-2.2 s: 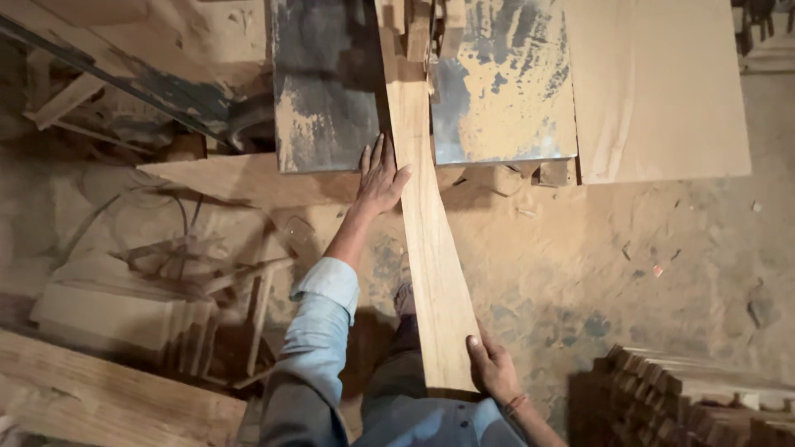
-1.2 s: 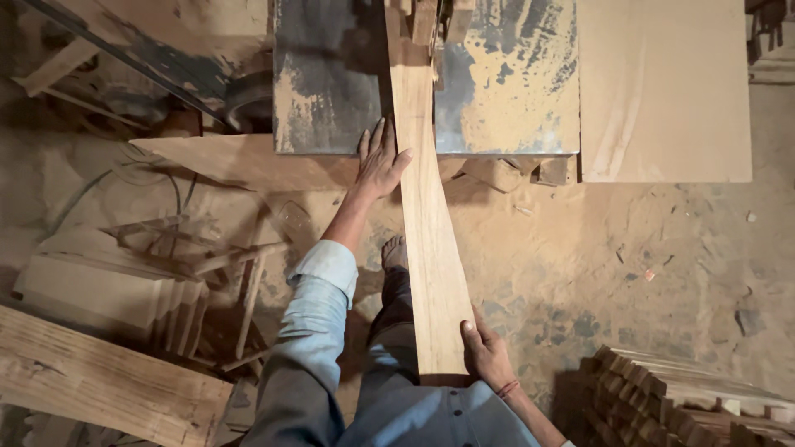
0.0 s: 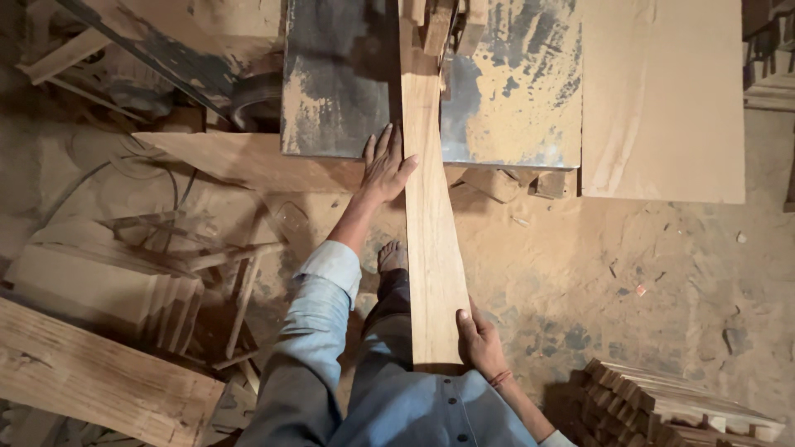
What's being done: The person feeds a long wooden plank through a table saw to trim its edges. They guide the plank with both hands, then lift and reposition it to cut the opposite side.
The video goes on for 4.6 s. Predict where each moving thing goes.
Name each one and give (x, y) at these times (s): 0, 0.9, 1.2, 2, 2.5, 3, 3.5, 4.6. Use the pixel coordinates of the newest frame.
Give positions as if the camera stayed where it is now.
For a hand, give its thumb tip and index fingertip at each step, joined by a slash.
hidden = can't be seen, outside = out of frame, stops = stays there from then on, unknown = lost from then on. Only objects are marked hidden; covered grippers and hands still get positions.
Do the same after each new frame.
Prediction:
long tapered wooden plank: (427, 192) (427, 178) (428, 176) (424, 172) stops
right hand: (462, 313)/(461, 294) (461, 299)/(460, 281) (460, 295)/(459, 278) (459, 292)/(458, 274) (461, 299)/(460, 282) (462, 293)/(461, 275) (462, 289)/(460, 272) (458, 279)/(457, 262)

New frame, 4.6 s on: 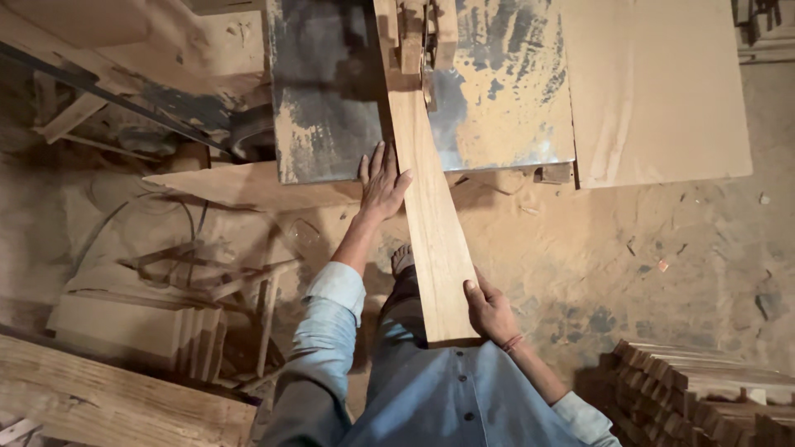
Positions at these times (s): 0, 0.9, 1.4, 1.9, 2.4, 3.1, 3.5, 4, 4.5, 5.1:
long tapered wooden plank: (424, 176) (426, 174) (426, 168) (427, 164) (427, 162) (425, 156) (424, 154) (424, 147) (421, 144) (420, 136)
right hand: (469, 282)/(467, 264) (467, 277)/(465, 260) (464, 277)/(463, 260) (464, 275)/(462, 258) (463, 272)/(462, 256) (461, 267)/(460, 250) (459, 264)/(457, 247) (458, 257)/(456, 242) (454, 253)/(454, 240) (454, 247)/(454, 233)

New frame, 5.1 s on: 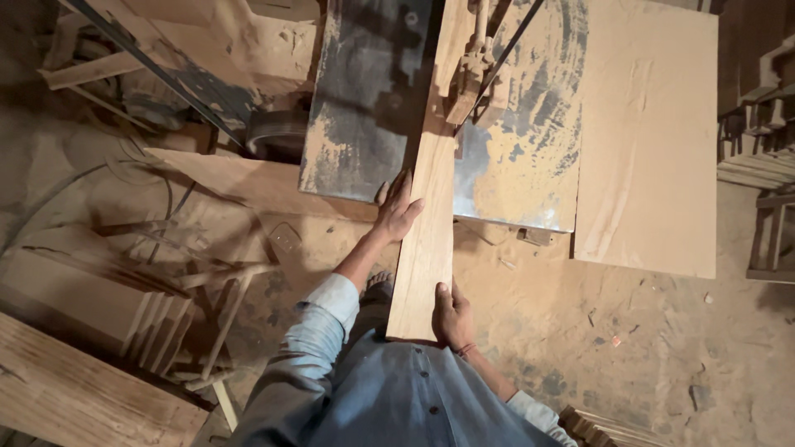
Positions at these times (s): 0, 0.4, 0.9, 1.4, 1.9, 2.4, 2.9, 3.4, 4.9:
right hand: (443, 286)/(443, 272) (442, 282)/(443, 269) (440, 279)/(441, 267) (440, 277)/(441, 263) (440, 281)/(431, 306) (442, 276)/(434, 301) (440, 268)/(434, 294) (439, 258)/(432, 285) (405, 312)/(444, 271)

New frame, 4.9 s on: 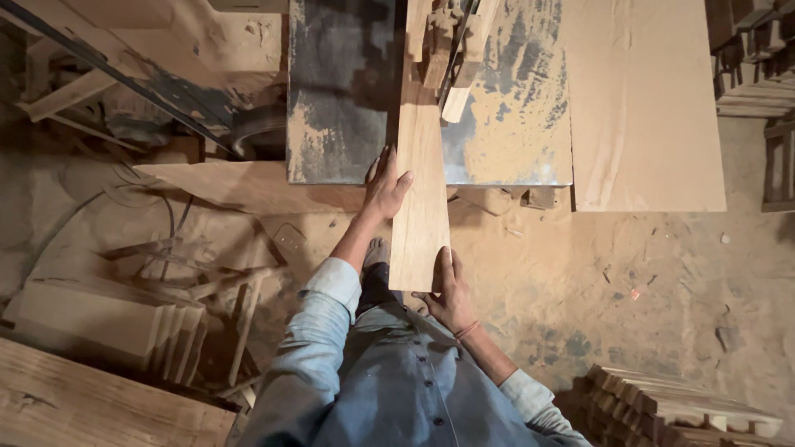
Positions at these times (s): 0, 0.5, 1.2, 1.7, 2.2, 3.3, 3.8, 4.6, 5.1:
left hand: (415, 169)/(394, 137) (414, 161)/(394, 132) (414, 165)/(396, 135) (414, 159)/(394, 130) (413, 165)/(392, 136) (415, 157)/(395, 128) (414, 152)/(395, 123) (414, 174)/(394, 143) (413, 172)/(395, 140)
right hand: (415, 292)/(448, 245) (413, 288)/(448, 241) (414, 289)/(447, 244) (414, 287)/(447, 240) (418, 290)/(449, 246) (418, 282)/(450, 237) (417, 277)/(449, 233) (417, 272)/(448, 228) (415, 270)/(446, 225)

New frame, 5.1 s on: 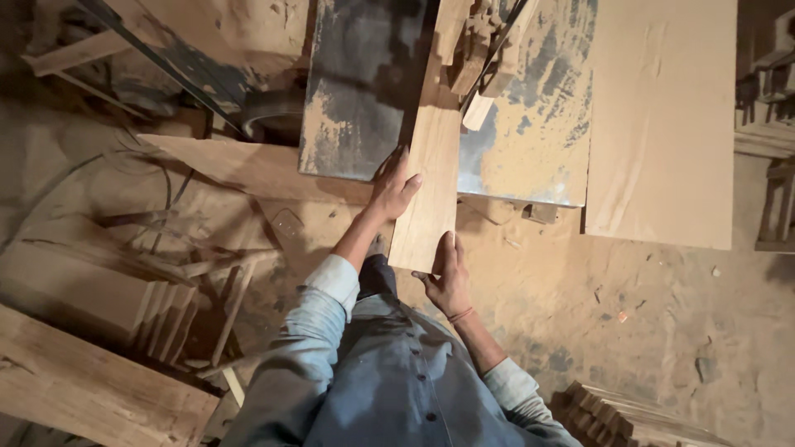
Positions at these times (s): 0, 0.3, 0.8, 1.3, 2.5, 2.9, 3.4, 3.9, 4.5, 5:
long tapered wooden plank: (435, 137) (437, 133) (435, 134) (438, 133) (438, 127) (438, 128) (438, 126) (438, 123) stops
left hand: (424, 174)/(409, 139) (425, 169)/(408, 135) (420, 176)/(406, 143) (422, 179)/(408, 145) (424, 164)/(409, 130) (424, 193)/(401, 149) (423, 188)/(402, 146) (425, 182)/(404, 141) (425, 176)/(403, 134) (425, 173)/(403, 131)
right hand: (414, 273)/(451, 231) (413, 270)/(451, 229) (413, 276)/(446, 237) (415, 276)/(448, 239) (413, 265)/(447, 226) (412, 263)/(447, 224) (413, 260)/(448, 220) (416, 255)/(449, 216) (427, 252)/(444, 227) (427, 249)/(444, 224)

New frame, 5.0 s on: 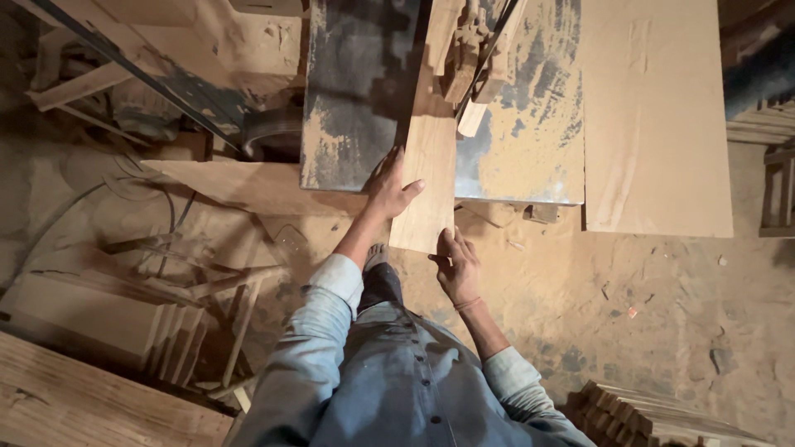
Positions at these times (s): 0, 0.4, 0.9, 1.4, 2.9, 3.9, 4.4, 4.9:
long tapered wooden plank: (432, 128) (434, 124) (433, 125) (434, 124) (433, 118) (431, 112) stops
left hand: (425, 180)/(400, 142) (426, 177)/(403, 136) (426, 203)/(416, 151) (420, 242)/(414, 172) (417, 229)/(415, 156) (415, 217)/(411, 147) (415, 223)/(410, 152) (420, 215)/(412, 144)
right hand: (431, 256)/(447, 230) (432, 251)/(447, 226) (434, 246)/(448, 221) (434, 241)/(449, 215) (433, 229)/(448, 200) (433, 217)/(444, 196) stops

